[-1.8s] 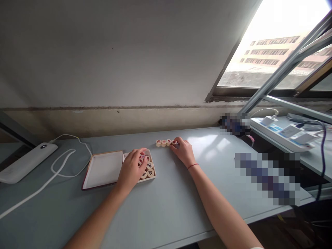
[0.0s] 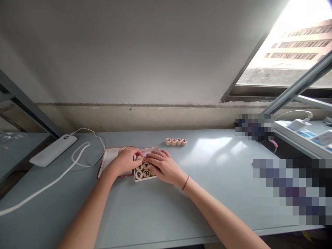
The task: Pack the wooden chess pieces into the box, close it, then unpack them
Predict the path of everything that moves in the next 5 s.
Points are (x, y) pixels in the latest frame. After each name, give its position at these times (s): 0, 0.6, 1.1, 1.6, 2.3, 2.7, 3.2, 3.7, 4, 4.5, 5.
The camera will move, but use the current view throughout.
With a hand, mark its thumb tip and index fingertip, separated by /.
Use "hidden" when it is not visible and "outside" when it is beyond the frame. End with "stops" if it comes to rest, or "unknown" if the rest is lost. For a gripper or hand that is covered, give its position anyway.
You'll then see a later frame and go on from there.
round wooden chess piece: (146, 159) (166, 146) hidden hidden hidden hidden hidden hidden hidden hidden hidden
round wooden chess piece: (139, 158) (147, 146) (157, 152) (169, 148) stops
round wooden chess piece: hidden hidden hidden hidden (156, 157) (158, 156) (176, 148) hidden hidden hidden hidden
round wooden chess piece: hidden hidden hidden hidden (146, 158) (153, 152) (149, 146) (161, 154) (176, 147) stops
left hand: (140, 158)/(142, 159) (150, 145)/(148, 144) (157, 156)/(160, 151) (146, 151)/(147, 150) (145, 157)/(145, 161) (154, 151)/(154, 153) (153, 150)/(150, 144) (159, 158)/(161, 152) (155, 155)/(157, 149) (151, 154)/(154, 151) (149, 156)/(149, 159)
right hand: (150, 165)/(143, 161) (165, 150)/(163, 147) (158, 156)/(158, 152) (170, 152)/(168, 149) (156, 158)/(156, 154) (155, 159)/(153, 153) (179, 150)/(177, 151) (166, 154)/(163, 151) (179, 149)/(178, 149) (177, 150)/(176, 146) (163, 157)/(162, 155)

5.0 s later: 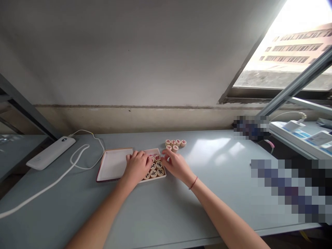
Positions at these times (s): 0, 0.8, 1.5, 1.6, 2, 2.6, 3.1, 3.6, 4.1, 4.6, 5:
round wooden chess piece: (150, 159) (151, 148) (160, 158) (160, 158) (180, 148) stops
round wooden chess piece: hidden hidden hidden hidden hidden hidden (162, 157) (165, 154) (188, 148) stops
round wooden chess piece: hidden hidden hidden hidden hidden hidden (156, 158) (160, 152) (153, 149) (160, 157) (191, 146)
left hand: (149, 158)/(149, 161) (152, 150)/(152, 148) (160, 162)/(160, 157) (160, 162)/(161, 158) (157, 158)/(158, 150) (150, 157)/(153, 155) (157, 157)/(154, 161) (160, 154)/(158, 152) (155, 152)/(153, 147) (161, 160)/(160, 158) (159, 159)/(159, 152)
right hand: (163, 158)/(162, 156) (180, 150)/(180, 150) (161, 160)/(162, 158) (160, 161)/(161, 161) (183, 151)/(183, 147) (182, 149)/(180, 146) (165, 159)/(157, 155) (160, 159)/(158, 152) (191, 149)/(188, 147) (161, 160)/(162, 159) (192, 148)/(190, 147)

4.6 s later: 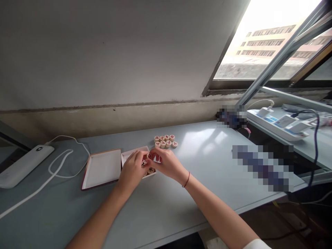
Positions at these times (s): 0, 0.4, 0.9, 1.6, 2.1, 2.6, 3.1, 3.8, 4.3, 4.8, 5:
round wooden chess piece: (148, 156) (178, 140) (174, 142) stops
round wooden chess piece: hidden hidden hidden hidden (147, 161) (160, 152) (158, 154) (158, 154) hidden hidden hidden
round wooden chess piece: hidden hidden hidden (128, 169) (133, 162) (129, 156) (142, 165) (159, 151) stops
left hand: (150, 159)/(149, 156) (147, 158)/(148, 151) (145, 157)/(147, 151) (130, 168)/(131, 172) (135, 162)/(136, 161) (133, 159)/(131, 154) (146, 167)/(147, 159) (125, 164)/(126, 157) (123, 164)/(128, 157) (129, 161)/(130, 161) (136, 166)/(136, 169)
right hand: (150, 159)/(150, 158) (180, 143)/(178, 142) (177, 145)/(174, 142) (149, 154)/(148, 158) (146, 161)/(144, 156) (162, 151)/(159, 151) (144, 163)/(145, 169) (160, 150)/(165, 157) (159, 155)/(162, 155) (156, 154)/(162, 153) (145, 181)/(147, 162)

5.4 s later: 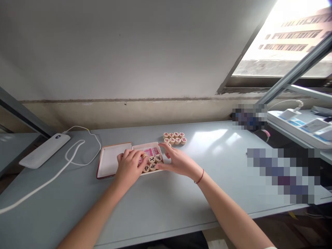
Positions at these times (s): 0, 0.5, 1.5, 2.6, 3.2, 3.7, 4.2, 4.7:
round wooden chess piece: (145, 160) (147, 153) (176, 146) stops
round wooden chess piece: hidden hidden hidden hidden hidden (159, 157) (162, 152) (180, 148)
round wooden chess piece: (152, 159) (152, 159) (152, 159) (152, 159) (152, 159) (153, 160) (154, 155) (149, 153)
left hand: (146, 158)/(145, 158) (148, 155)/(147, 153) (153, 160)/(153, 152) (148, 157)/(150, 152) (148, 157)/(150, 153) (153, 160)/(152, 161) (153, 157)/(153, 155) (150, 157)/(149, 149)
right hand: (156, 166)/(158, 148) (170, 149)/(172, 155) (175, 144)/(183, 151) (172, 150)/(178, 152) (172, 149)/(179, 152) (160, 157)/(158, 158) (166, 153)/(167, 157) (183, 148)/(190, 151)

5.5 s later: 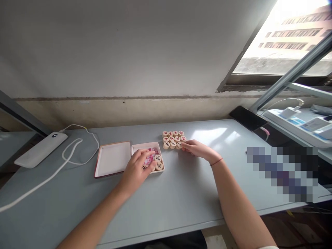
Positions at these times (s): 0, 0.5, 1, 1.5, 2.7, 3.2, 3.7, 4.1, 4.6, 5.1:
round wooden chess piece: hidden hidden (160, 155) (164, 153) (174, 148) (174, 148) hidden hidden hidden hidden
round wooden chess piece: (158, 158) (158, 158) (157, 158) (159, 155) (177, 144) (185, 142) stops
round wooden chess piece: hidden hidden hidden hidden hidden hidden hidden (137, 169) (137, 169) (149, 154)
left hand: (153, 161)/(155, 154) (153, 161)/(155, 156) (155, 157)/(154, 161) (158, 156)/(159, 155) (162, 161)/(162, 152) (159, 159)/(161, 153) (158, 159)/(160, 156) (136, 159)/(141, 163) (138, 170)/(138, 170) (152, 156)/(152, 154)
right hand: (180, 145)/(186, 152) (179, 150)/(187, 152) (166, 156)/(157, 156) (163, 157)/(156, 156) (175, 144)/(181, 153) (184, 141)/(192, 150) (185, 149)/(194, 152) (163, 153)/(160, 157) (162, 155)/(159, 159) (167, 154)/(171, 158)

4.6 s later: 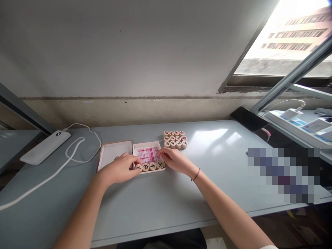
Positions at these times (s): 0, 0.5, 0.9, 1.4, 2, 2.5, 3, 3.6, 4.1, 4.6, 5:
round wooden chess piece: hidden (167, 149) (169, 156) (168, 156) hidden hidden hidden hidden hidden hidden hidden
round wooden chess piece: (139, 167) (151, 153) (154, 154) (169, 150) (170, 154) (169, 150) stops
round wooden chess piece: hidden hidden hidden hidden hidden hidden hidden (164, 159) (178, 153) (177, 153) (176, 154)
round wooden chess piece: (146, 167) (146, 167) (146, 167) (146, 167) (146, 167) (146, 167) (147, 166) (159, 157) (156, 155) (163, 161) (177, 150)
left hand: (139, 168)/(139, 168) (154, 155)/(153, 152) (157, 159)/(157, 151) (153, 155)/(153, 147) (134, 154)/(138, 148) (134, 154)/(139, 151) (149, 164)/(147, 168) (159, 160)/(157, 158) (158, 157)/(157, 151) (164, 165)/(165, 157) (157, 158)/(159, 153)
right hand: (163, 154)/(160, 158) (168, 153)/(171, 157) (170, 153)/(180, 156) (168, 149)/(178, 156) (169, 160)/(179, 160) (168, 155)/(175, 158) (168, 161)/(163, 160) (162, 163)/(159, 161) (180, 152)/(186, 156) (166, 162)/(169, 166) (179, 151)/(187, 155)

